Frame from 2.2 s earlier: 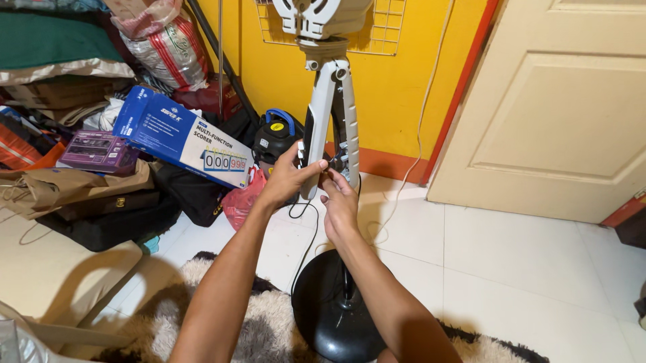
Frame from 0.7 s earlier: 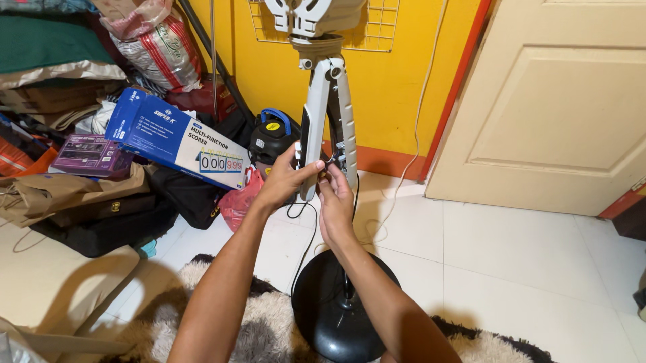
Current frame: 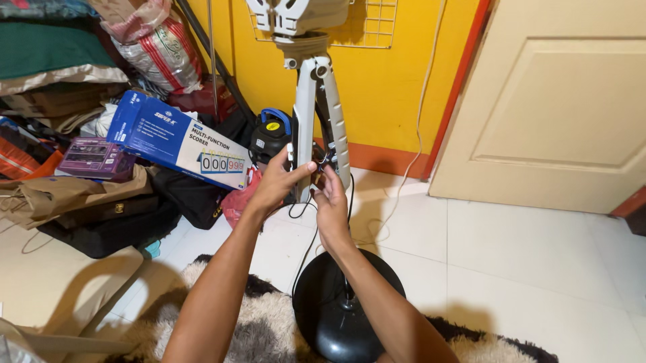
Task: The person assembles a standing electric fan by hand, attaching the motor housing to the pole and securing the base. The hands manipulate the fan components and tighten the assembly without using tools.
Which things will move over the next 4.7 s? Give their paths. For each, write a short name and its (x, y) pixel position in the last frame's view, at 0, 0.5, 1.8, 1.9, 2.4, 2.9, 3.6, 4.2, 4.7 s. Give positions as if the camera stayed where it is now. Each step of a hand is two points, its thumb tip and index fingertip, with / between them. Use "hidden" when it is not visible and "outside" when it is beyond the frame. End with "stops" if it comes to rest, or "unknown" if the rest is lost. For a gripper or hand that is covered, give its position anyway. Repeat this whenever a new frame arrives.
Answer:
white front fan housing with black button panel: (304, 129) (301, 133) (305, 118) (307, 116) (308, 108) (307, 110) (310, 112) (316, 127) (323, 127)
white ribbed rear fan housing: (337, 123) (333, 128) (333, 116) (337, 112) (342, 105) (336, 106) (332, 110) (348, 123) (353, 123)
left hand: (314, 166)/(311, 147) (311, 167)/(308, 151) (317, 162)/(291, 132) (320, 163)/(291, 128) (311, 157)/(292, 121) (309, 158)/(294, 120) (313, 159)/(290, 121) (341, 92)/(306, 66) (344, 92)/(326, 62)
right hand: (317, 190)/(324, 166) (309, 195)/(314, 170) (337, 150)/(344, 130) (337, 146)/(343, 124) (335, 151)/(342, 125) (323, 178)/(322, 158) (334, 148)/(339, 140) (350, 81)/(337, 80) (356, 87)/(354, 69)

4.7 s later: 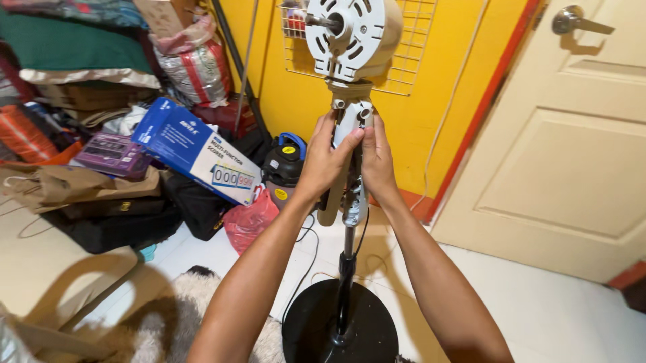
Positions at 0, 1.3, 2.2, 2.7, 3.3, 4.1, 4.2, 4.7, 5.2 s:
left hand: (359, 132)/(345, 104) (357, 136)/(342, 108) (348, 177)/(331, 144) (348, 197)/(340, 172) (353, 206)/(343, 178) (351, 201)/(338, 173) stops
right hand: (370, 129)/(368, 114) (367, 135)/(366, 113) (376, 134)/(364, 113) (375, 166)/(373, 149) (366, 191)/(362, 177) (363, 197)/(356, 182) (361, 197)/(355, 184) stops

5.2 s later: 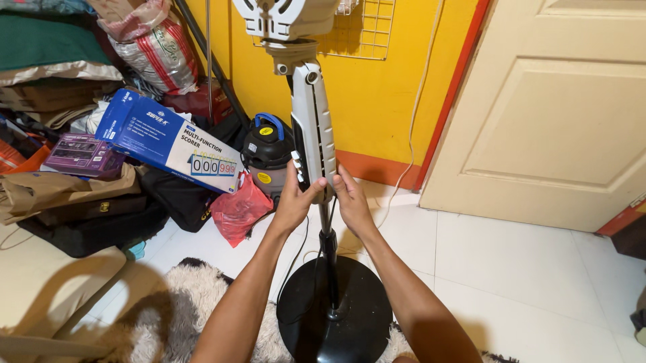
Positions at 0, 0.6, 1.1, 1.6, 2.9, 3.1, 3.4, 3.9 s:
white front fan housing with black button panel: (306, 133) (309, 132) (311, 131) (315, 124) (307, 126) (302, 125) stops
white ribbed rear fan housing: (325, 130) (328, 128) (331, 128) (341, 121) (332, 124) (328, 122) (325, 126) (321, 127)

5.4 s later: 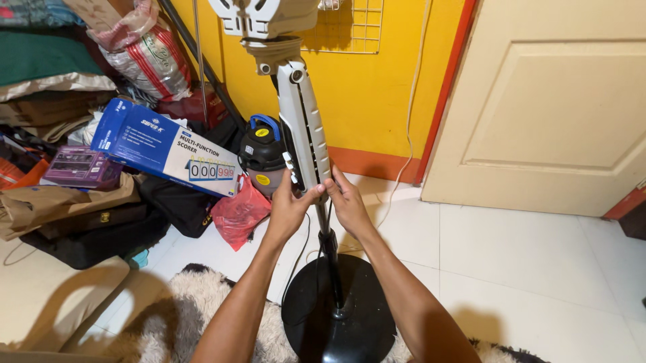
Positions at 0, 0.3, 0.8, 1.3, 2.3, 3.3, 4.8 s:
white front fan housing with black button panel: (294, 132) (294, 130) (298, 131) (302, 131) (306, 130) stops
left hand: (323, 185)/(309, 167) (322, 186)/(306, 173) (320, 189)/(310, 163) (318, 187)/(305, 161) (321, 184)/(305, 157) (336, 180)/(323, 151) (340, 182)/(315, 164)
right hand: (327, 181)/(328, 162) (328, 181)/(331, 164) (330, 180)/(328, 163) (295, 156)/(325, 124) (292, 152)/(334, 116) (287, 148)/(326, 122) (289, 127)/(314, 112)

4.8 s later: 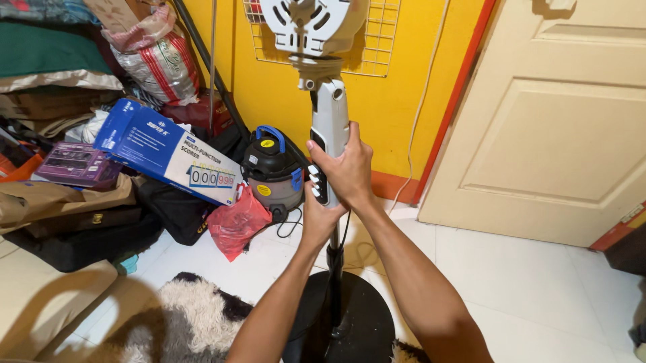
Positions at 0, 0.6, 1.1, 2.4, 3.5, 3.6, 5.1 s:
white front fan housing with black button panel: (323, 144) (325, 145) (321, 148) (315, 147) (317, 141) (318, 141) (310, 143)
left hand: (352, 198)/(327, 180) (351, 202)/(322, 176) (328, 112)/(321, 106) (335, 209)/(313, 176) (326, 208)/(311, 176) (326, 208)/(310, 176) (318, 210)/(306, 179)
right hand: (310, 143)/(333, 130) (310, 145)/(337, 124) (315, 150)/(342, 119) (317, 150)/(341, 116) (332, 212)/(346, 184) (328, 211)/(347, 182) (325, 208)/(342, 184)

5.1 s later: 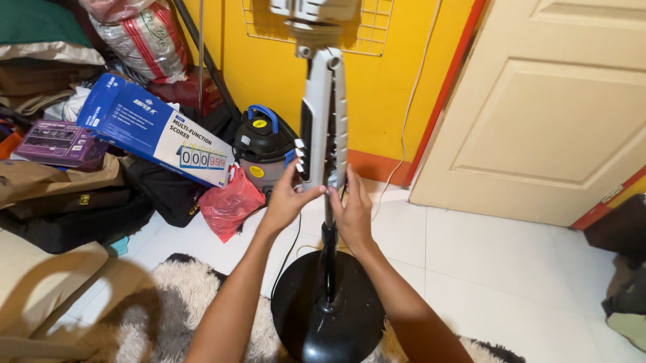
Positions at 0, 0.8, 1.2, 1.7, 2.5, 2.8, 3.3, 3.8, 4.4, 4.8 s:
white front fan housing with black button panel: (315, 121) (309, 121) (311, 121) (310, 123) (306, 131) (312, 132) (312, 125) (318, 120) stops
left hand: (323, 190)/(310, 158) (331, 187)/(316, 157) (330, 187)/(315, 156) (330, 188)/(314, 155) (327, 178)/(313, 153) (328, 181)/(317, 153) (329, 181)/(318, 154) (335, 179)/(323, 157) (333, 173)/(317, 154) (339, 171)/(321, 143)
right hand: (330, 187)/(348, 163) (334, 195)/(350, 169) (335, 196)/(351, 169) (335, 196)/(350, 169) (351, 175)/(348, 166) (349, 144)/(327, 144) (349, 143)/(327, 145) (354, 142)/(333, 141) (352, 144)/(333, 143) (356, 149)/(339, 146)

